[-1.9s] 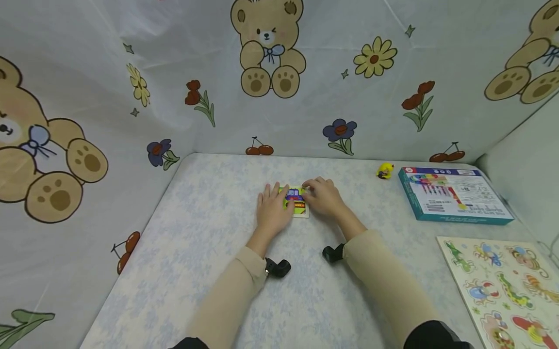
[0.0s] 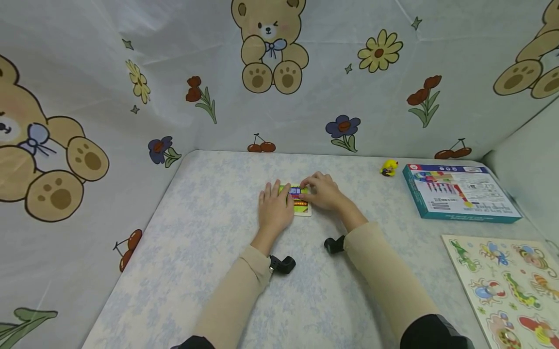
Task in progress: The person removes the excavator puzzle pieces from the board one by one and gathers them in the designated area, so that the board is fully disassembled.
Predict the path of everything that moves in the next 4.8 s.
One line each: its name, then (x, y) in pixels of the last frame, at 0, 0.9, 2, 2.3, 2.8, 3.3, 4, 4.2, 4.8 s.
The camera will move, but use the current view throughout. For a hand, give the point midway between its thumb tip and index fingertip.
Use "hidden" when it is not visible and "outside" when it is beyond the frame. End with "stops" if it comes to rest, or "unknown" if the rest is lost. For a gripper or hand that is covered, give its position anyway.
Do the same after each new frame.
right hand: (303, 193) (305, 205) stops

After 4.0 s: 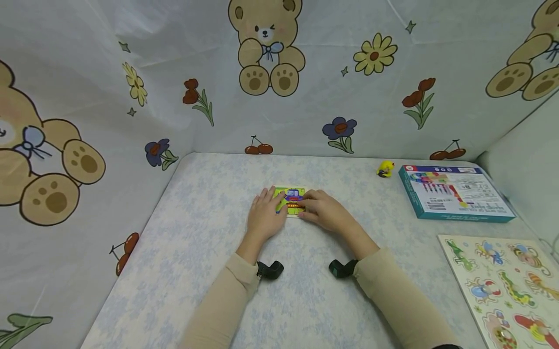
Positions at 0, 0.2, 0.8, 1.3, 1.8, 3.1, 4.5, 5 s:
green and red corner puzzle piece: (299, 209) (299, 209) (299, 209) (299, 209) (301, 208) (343, 209) hidden (378, 225)
right hand: (302, 210) (301, 210) (302, 209) (302, 208) (302, 209) (346, 206) (357, 210) (313, 202)

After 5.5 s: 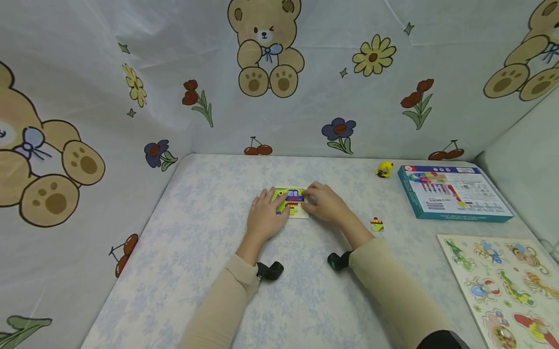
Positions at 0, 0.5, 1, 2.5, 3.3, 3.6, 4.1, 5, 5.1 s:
purple and red edge puzzle piece: (300, 201) (300, 201) (300, 201) (300, 201) (298, 201) (299, 200) (301, 199) (316, 195) (326, 194)
right hand: (305, 201) (304, 201) (304, 202) (301, 201) (303, 202) (303, 201) (303, 202) (321, 194) (331, 192)

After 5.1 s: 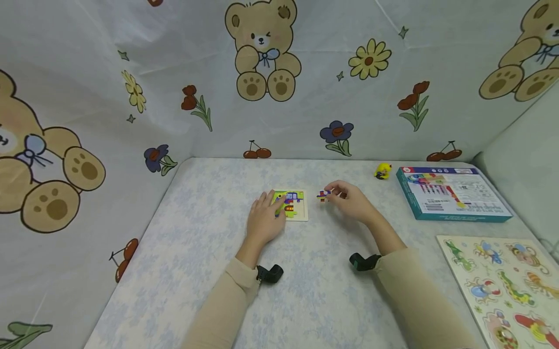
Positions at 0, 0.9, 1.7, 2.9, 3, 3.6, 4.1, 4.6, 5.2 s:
purple and red edge puzzle piece: (324, 196) (375, 206) hidden (376, 208) stops
right hand: (330, 194) (381, 203) (342, 196) (301, 198) (301, 198) (301, 196) (301, 196) (303, 197) (312, 191)

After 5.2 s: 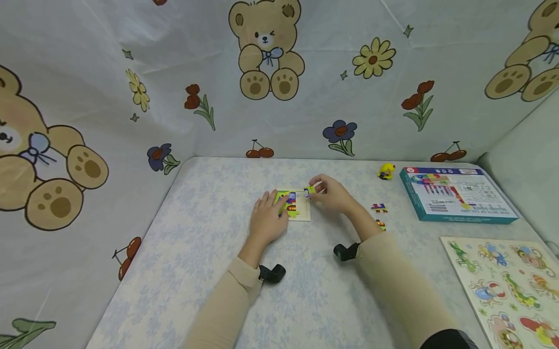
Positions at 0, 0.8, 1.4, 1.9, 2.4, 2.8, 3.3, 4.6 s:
green and blue corner puzzle piece: (310, 191) (377, 189) stops
right hand: (314, 191) (382, 188) (381, 192) (346, 186) (303, 194) (300, 198) (300, 196) (295, 193)

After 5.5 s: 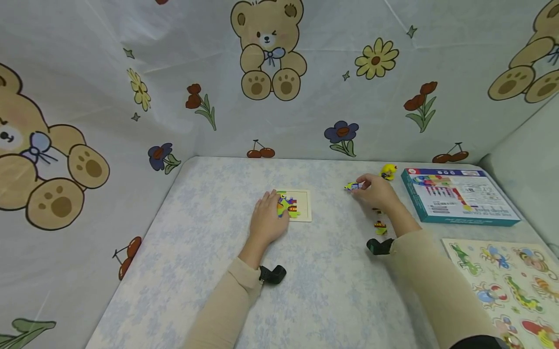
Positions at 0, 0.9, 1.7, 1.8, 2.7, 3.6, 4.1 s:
purple and red interior puzzle piece: (293, 204) (293, 204) (293, 204) (293, 204) (292, 201) (308, 195) (347, 202)
right hand: (359, 187) (361, 190) (296, 199) (294, 200) (294, 200) (310, 192) (349, 199)

